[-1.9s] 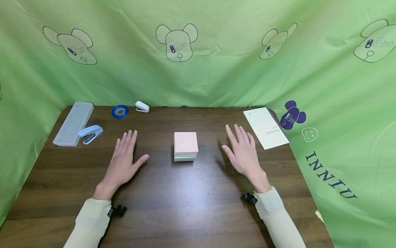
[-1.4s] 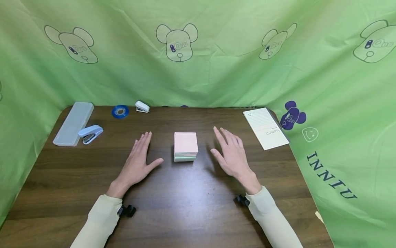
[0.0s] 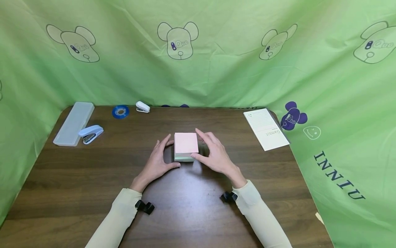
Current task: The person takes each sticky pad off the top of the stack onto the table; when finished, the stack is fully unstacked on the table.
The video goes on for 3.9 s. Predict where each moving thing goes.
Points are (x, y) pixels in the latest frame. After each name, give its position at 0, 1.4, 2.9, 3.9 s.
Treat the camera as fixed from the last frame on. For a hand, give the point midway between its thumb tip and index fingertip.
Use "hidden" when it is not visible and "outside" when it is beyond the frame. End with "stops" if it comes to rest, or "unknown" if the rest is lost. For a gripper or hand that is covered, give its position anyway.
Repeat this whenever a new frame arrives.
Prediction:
pink sticky pad: (186, 143) (187, 142) (190, 142) (200, 131)
right hand: (196, 143) (194, 144) (197, 144) (207, 133)

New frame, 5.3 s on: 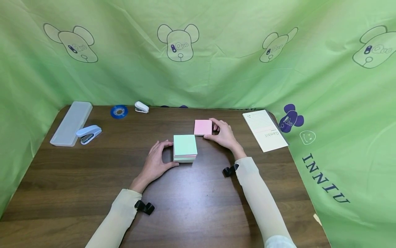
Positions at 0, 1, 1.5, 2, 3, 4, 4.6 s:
pink sticky pad: (203, 127) (202, 124) (201, 121) stops
right hand: (209, 128) (209, 127) (208, 122) (207, 119) (208, 120) (207, 126) (199, 134)

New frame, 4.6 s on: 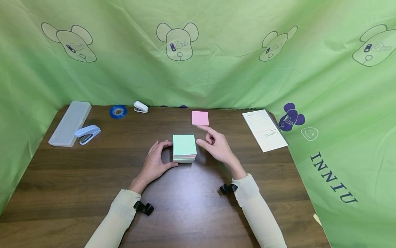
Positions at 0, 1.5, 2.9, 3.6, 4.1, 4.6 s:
mint green sticky pad: (184, 145) (185, 145) (195, 138) (209, 131) (215, 130) (219, 132)
right hand: (199, 134) (191, 148) (201, 140) (216, 133) (221, 133) (224, 134)

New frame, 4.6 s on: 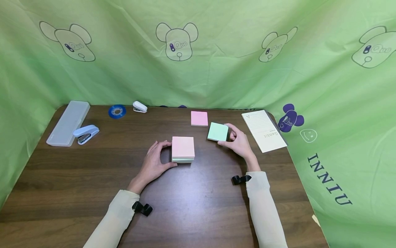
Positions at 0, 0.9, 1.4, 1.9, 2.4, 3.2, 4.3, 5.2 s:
mint green sticky pad: (218, 132) (217, 133) (218, 130) (218, 125) (217, 120) stops
right hand: (223, 134) (224, 139) (224, 134) (224, 128) (223, 123) (223, 122) (224, 121) (218, 125)

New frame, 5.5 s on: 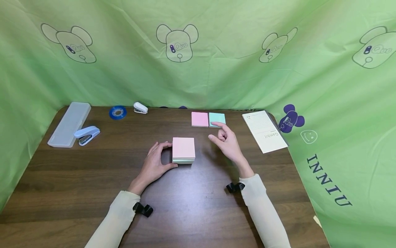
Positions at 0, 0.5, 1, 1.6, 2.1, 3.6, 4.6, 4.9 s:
pink sticky pad: (184, 147) (184, 147) (184, 147) (184, 147) (188, 147) (195, 145) (218, 135) (226, 133)
right hand: (213, 130) (204, 138) (195, 146) (192, 149) (196, 150) (201, 149) (225, 138) (233, 136)

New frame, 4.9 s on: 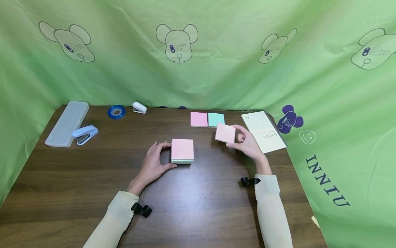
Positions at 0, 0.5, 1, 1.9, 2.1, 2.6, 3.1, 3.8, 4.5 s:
pink sticky pad: (225, 134) (234, 135) (234, 136) (234, 134) (235, 132) (235, 128) (235, 124) stops
right hand: (232, 136) (240, 138) (241, 140) (240, 138) (240, 136) (241, 131) (240, 127) stops

